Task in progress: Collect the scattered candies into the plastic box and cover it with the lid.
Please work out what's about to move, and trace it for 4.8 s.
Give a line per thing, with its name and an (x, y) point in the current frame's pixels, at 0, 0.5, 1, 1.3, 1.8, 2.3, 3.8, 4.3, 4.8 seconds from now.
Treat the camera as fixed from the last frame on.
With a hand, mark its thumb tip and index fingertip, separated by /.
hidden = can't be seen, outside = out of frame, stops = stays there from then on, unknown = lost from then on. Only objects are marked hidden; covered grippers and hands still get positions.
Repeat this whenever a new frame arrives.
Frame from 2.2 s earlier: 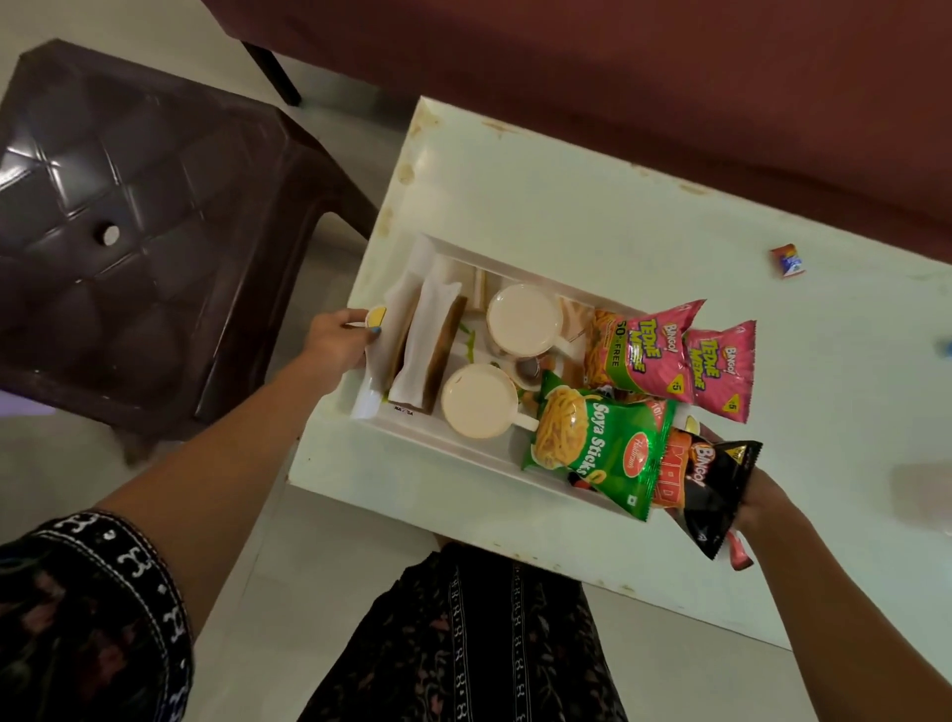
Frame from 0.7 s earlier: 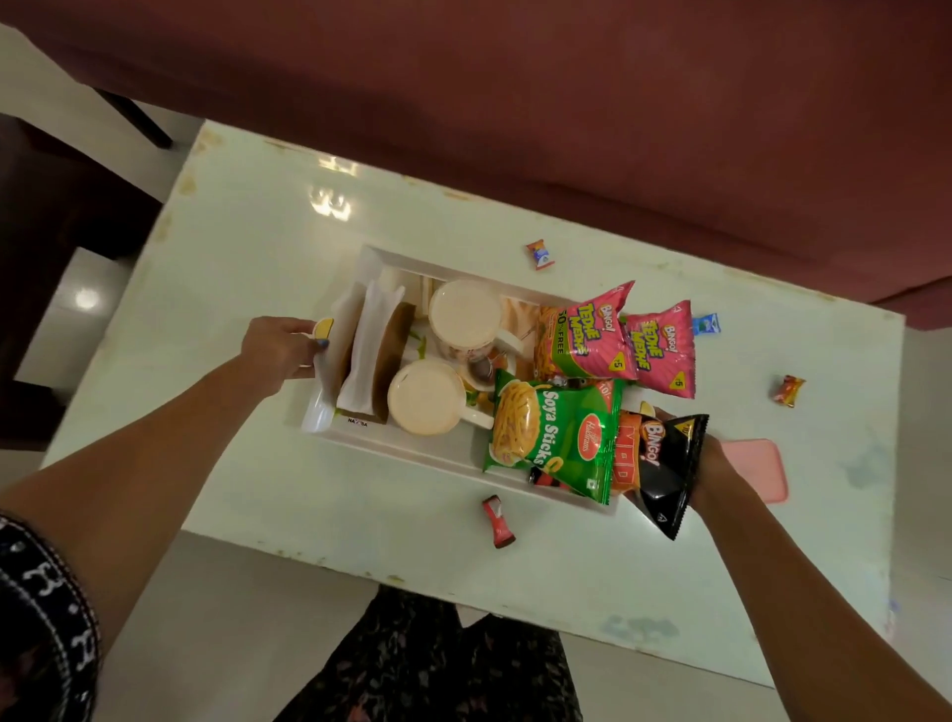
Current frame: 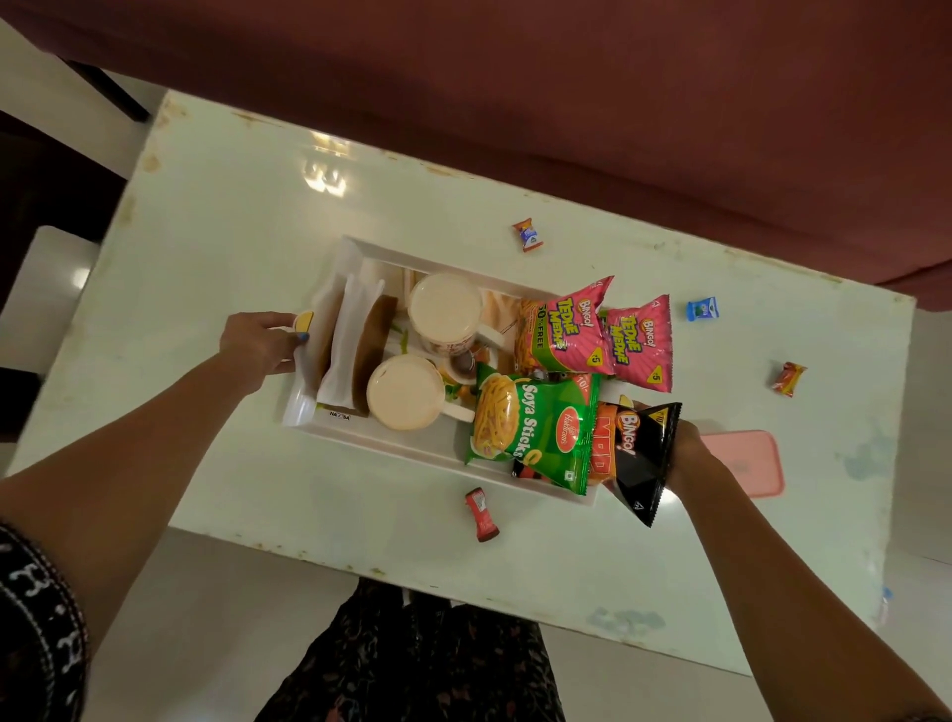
pink plastic lid: (739, 463) (739, 463) (739, 463) (729, 449) (717, 518) (759, 545) (818, 505) stops
clear plastic box: (729, 470) (729, 470) (729, 470) (708, 450) (683, 503) (676, 524) (724, 516) stops
red wrapped candy: (482, 514) (482, 514) (482, 514) (482, 514) (482, 514) (482, 514) (513, 526) (726, 555) (753, 515)
red wrapped candy: hidden hidden (821, 623) (821, 623) (821, 623) (821, 623) (699, 609) (740, 562) (734, 548)
left hand: (307, 345)/(299, 327) (309, 374)/(316, 357) (598, 588)/(623, 576) (676, 601)/(692, 585) (678, 525)/(664, 529) (694, 533)/(670, 529) (526, 553)/(529, 547) (738, 567)/(735, 544) (757, 521)/(758, 507)
right hand: (652, 415)/(623, 413) (715, 459)/(715, 451) (698, 458)/(760, 436) (685, 446)/(732, 426) (697, 546)/(738, 469) (753, 572)/(766, 485) (693, 612)/(685, 593) (748, 571)/(738, 555) (791, 452)/(804, 432)

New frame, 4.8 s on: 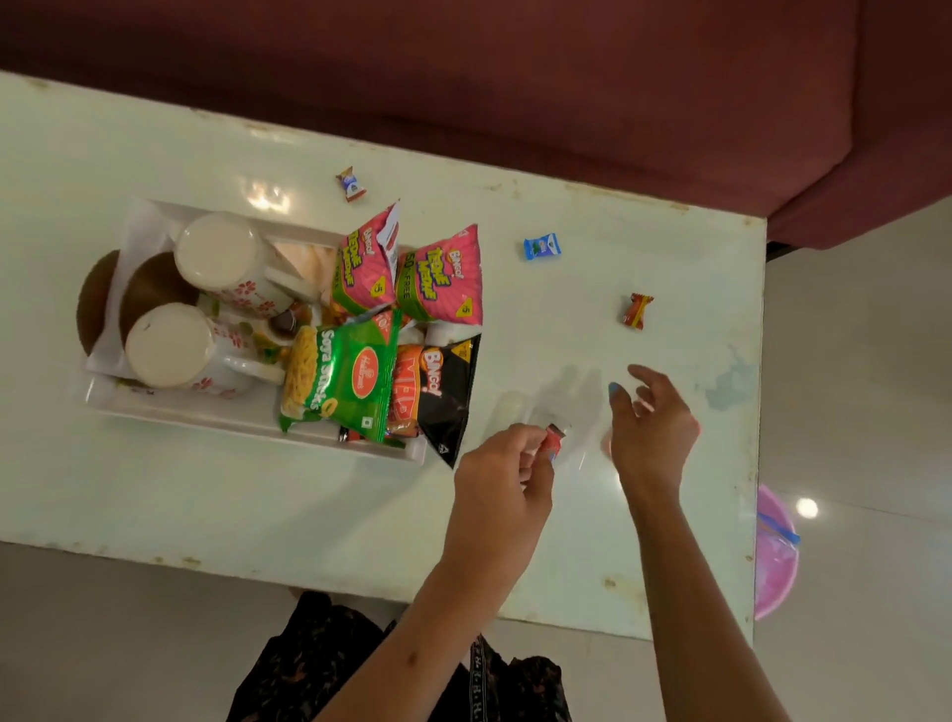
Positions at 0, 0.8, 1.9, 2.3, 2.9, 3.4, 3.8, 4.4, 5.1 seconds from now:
pink plastic lid: (610, 444) (610, 444) (610, 444) (610, 444) (610, 444) (610, 444) (650, 433) (618, 455) (538, 459)
clear plastic box: (547, 438) (547, 438) (547, 438) (547, 438) (547, 438) (547, 438) (548, 457) (536, 460) (527, 472)
red wrapped candy: (541, 481) (525, 458) (525, 458) (525, 458) (525, 458) (525, 458) (525, 458) (525, 458) hidden
blue wrapped candy: (541, 247) (552, 246) (543, 437) (543, 437) (543, 437) (543, 437) (543, 437) (543, 437) hidden
orange-brown wrapped candy: (637, 310) (597, 368) (557, 440) (557, 440) (557, 440) (557, 440) (557, 440) (557, 440) hidden
brown, blue and white wrapped candy: (350, 183) (350, 183) (350, 183) hidden hidden hidden (543, 475) (542, 478) hidden
left hand: (549, 444)/(554, 429) (528, 283)/(542, 249) (539, 408)/(536, 409) (406, 158)/(402, 133) (366, 179)/(365, 172) (573, 451)/(587, 438) (540, 458)/(539, 435) (503, 478)/(510, 443) (499, 501)/(513, 452)
right hand: (619, 379)/(635, 357) (608, 377)/(601, 351) (584, 464)/(568, 423) (564, 387)/(560, 362) (570, 417)/(567, 394) (652, 433)/(655, 418) (625, 414)/(698, 416) (580, 441)/(649, 418) (512, 457)/(579, 415)

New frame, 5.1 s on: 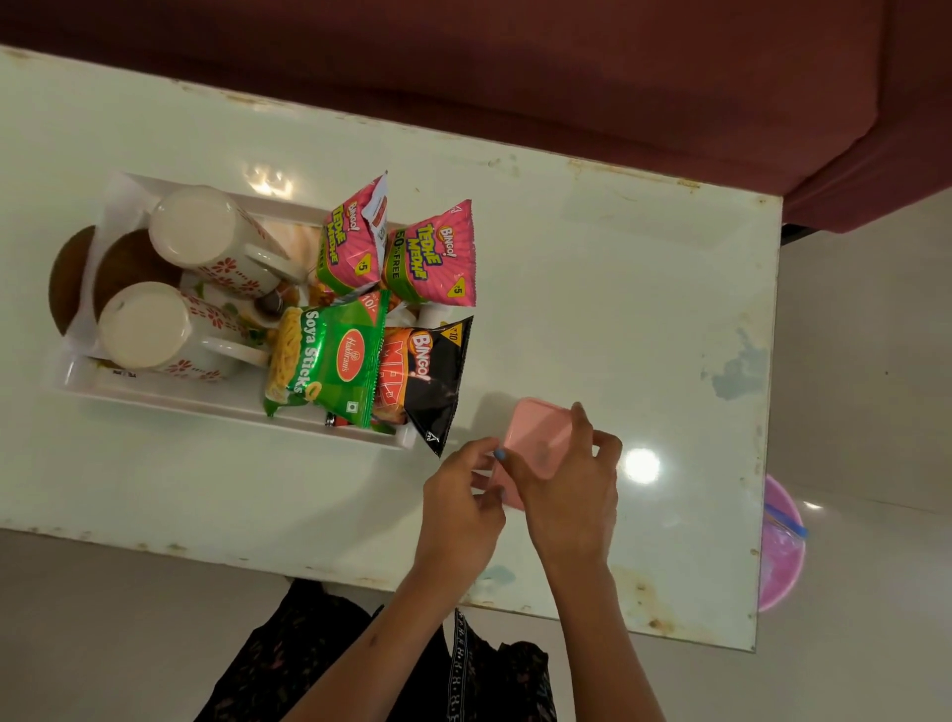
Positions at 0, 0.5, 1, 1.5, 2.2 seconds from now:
pink plastic lid: (533, 448) (528, 470) (529, 468) (536, 491) (500, 367)
clear plastic box: (521, 462) (525, 479) (526, 477) (532, 497) (496, 374)
left hand: (491, 492)/(506, 440) (514, 522)/(511, 399) (510, 512)/(508, 404) (516, 555)/(479, 452) (322, 535)/(337, 502)
right hand: (505, 446)/(577, 402) (537, 537)/(563, 415) (545, 527)/(560, 415) (556, 510)/(563, 489) (515, 378)/(522, 365)

